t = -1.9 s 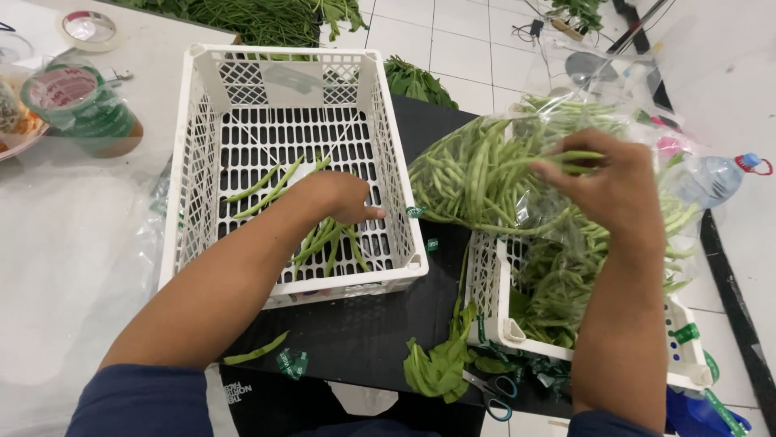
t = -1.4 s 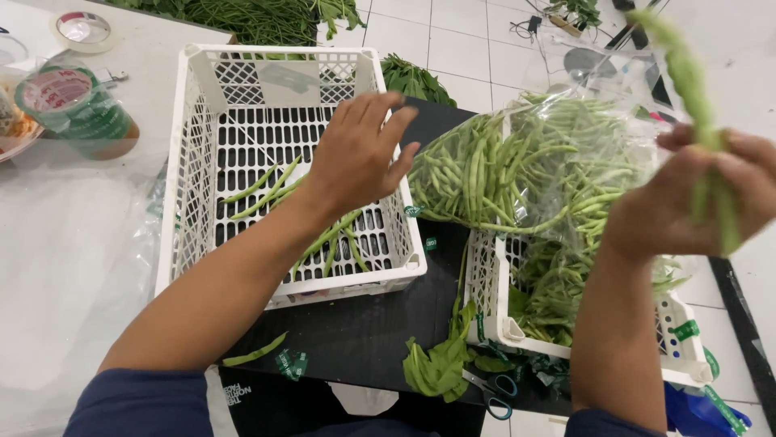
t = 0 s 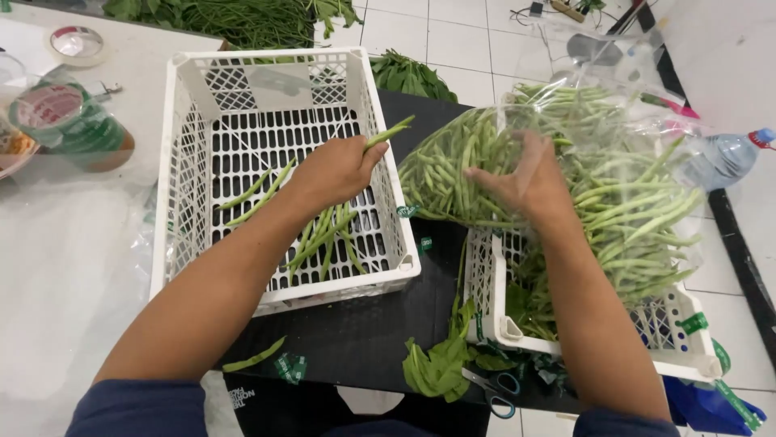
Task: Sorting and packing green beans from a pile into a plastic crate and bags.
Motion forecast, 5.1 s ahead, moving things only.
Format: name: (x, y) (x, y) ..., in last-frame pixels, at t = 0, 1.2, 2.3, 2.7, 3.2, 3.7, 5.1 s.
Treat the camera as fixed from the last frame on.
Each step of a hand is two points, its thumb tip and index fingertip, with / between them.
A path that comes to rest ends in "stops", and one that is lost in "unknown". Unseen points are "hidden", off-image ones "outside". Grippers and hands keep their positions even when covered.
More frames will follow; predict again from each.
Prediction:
small pile of green beans: (320, 228) (311, 222) (314, 210) (313, 213) (314, 158) (348, 154) (340, 153)
left hand: (382, 147)/(367, 165) (357, 209)/(301, 169) (331, 220)/(294, 195) (321, 210)/(306, 204) (319, 146)/(317, 146) (349, 145)/(339, 142) (263, 185)/(256, 179)
right hand: (468, 172)/(520, 137) (483, 157)/(514, 135) (488, 164)/(517, 129) (490, 164)/(520, 130) (486, 164)/(516, 132) (486, 170)/(522, 131) (472, 172)/(516, 132)

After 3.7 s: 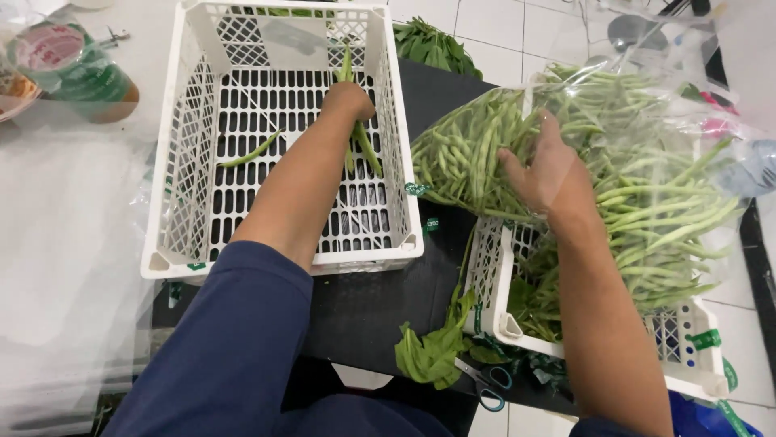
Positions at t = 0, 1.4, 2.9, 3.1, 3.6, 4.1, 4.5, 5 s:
small pile of green beans: (355, 121) (333, 98) stops
few green beans: hidden hidden (537, 125) (539, 130) (618, 91) (494, 160) (452, 168) (438, 146)
left hand: (361, 113)/(350, 110) (266, 147)/(261, 140) (348, 127)/(343, 136) (365, 119)/(357, 128) (392, 87)/(350, 112) (447, 168)/(426, 86) (439, 165)/(454, 124) (419, 141)/(437, 123)
right hand: (502, 152)/(546, 113) (486, 153)/(540, 113) (517, 140)/(542, 125) (511, 147)/(529, 139) (593, 94)/(614, 82) (480, 168)/(494, 159) (439, 163)/(444, 151) (444, 162)/(464, 150)

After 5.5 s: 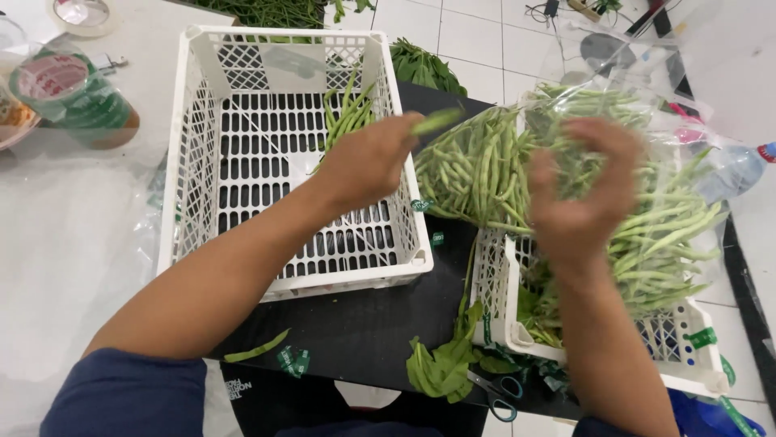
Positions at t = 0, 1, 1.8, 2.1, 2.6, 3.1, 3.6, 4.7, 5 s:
few green beans: (415, 129) (336, 122) hidden hidden hidden hidden hidden hidden hidden
left hand: (407, 144)/(423, 136) (361, 149)/(348, 119) (348, 141)/(327, 144) (355, 141)/(329, 145) (367, 141)/(339, 159) (372, 148)/(342, 166) (373, 151)/(341, 169) (375, 151)/(341, 166) (379, 152)/(343, 167)
right hand: (548, 142)/(565, 132) (499, 178)/(519, 165) (520, 183)/(528, 164) (527, 165)/(531, 158) (552, 145)/(546, 134) (564, 136)/(569, 127) (572, 134)/(573, 125) (547, 184)/(542, 175) (535, 171)/(538, 163)

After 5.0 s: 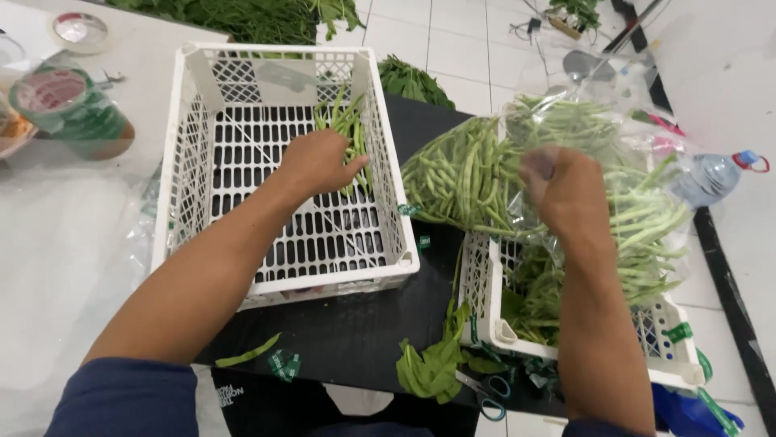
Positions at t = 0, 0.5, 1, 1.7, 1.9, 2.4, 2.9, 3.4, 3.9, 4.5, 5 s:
few green beans: (533, 160) (581, 140) (448, 172) (348, 101) (320, 132) (316, 162) (311, 181) (310, 188) (310, 188) hidden hidden
few green beans: hidden hidden hidden hidden hidden hidden hidden hidden (513, 151) (522, 143) (526, 159)
left hand: (368, 161)/(334, 175) (392, 134)/(391, 82) (432, 175)/(448, 132) (353, 111)/(357, 122) (327, 147)/(317, 124) (317, 176)/(308, 165) (315, 174)/(311, 182) (331, 165)/(314, 179) (336, 153)/(317, 170) (355, 165)/(333, 179) (375, 166)/(367, 157)
right hand: (515, 176)/(518, 170) (569, 143)/(567, 168) (465, 183)/(459, 188) (583, 137)/(582, 149) (532, 177)/(534, 173) (469, 184)/(505, 164) (463, 189)/(505, 166) (475, 184)/(506, 160) (488, 178)/(509, 172) (488, 164)/(512, 168) (498, 165)/(500, 184)

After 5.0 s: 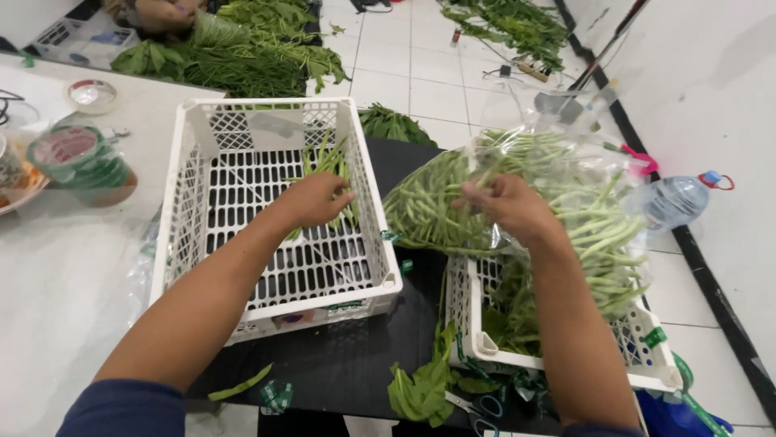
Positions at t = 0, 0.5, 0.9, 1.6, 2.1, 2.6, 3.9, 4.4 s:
few green beans: (485, 180) (513, 161) (540, 210) (435, 209) (416, 211) (391, 187) (325, 173) (326, 173)
left hand: (356, 195)/(350, 189) (355, 193)/(346, 185) (372, 184)/(371, 161) (408, 216)/(423, 203) (410, 226)/(418, 222) (384, 197)/(396, 198) (330, 191)/(322, 178) (333, 188)/(323, 174)
right hand: (460, 185)/(466, 203) (486, 163)/(481, 191) (513, 195)/(531, 167) (415, 201)/(416, 201) (399, 208)/(386, 205) (386, 215)/(392, 173) (449, 207)/(474, 186) (455, 213)/(476, 212)

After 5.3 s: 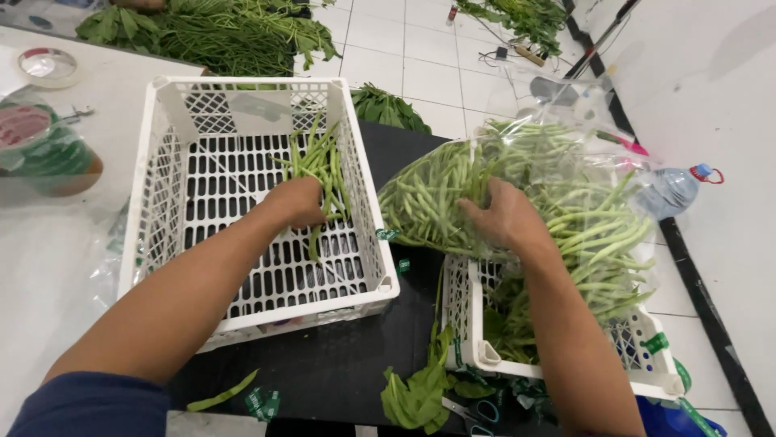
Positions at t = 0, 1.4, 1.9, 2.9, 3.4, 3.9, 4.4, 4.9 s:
few green beans: (483, 185) (541, 190) (443, 241) (423, 230) (423, 213) (426, 207) (423, 215) (362, 148)
left hand: (319, 219)/(312, 226) (339, 176)/(371, 163) (408, 206)/(417, 166) (408, 228)/(416, 205) (401, 209)/(415, 200) (404, 209)/(410, 219) (400, 194)/(410, 226) (360, 166)/(356, 153)
right hand: (464, 204)/(484, 206) (511, 166)/(520, 155) (423, 229)/(418, 214) (406, 224)/(409, 222) (417, 216)/(416, 206) (420, 213)/(436, 180) (416, 207)/(423, 208) (480, 178)/(497, 161)

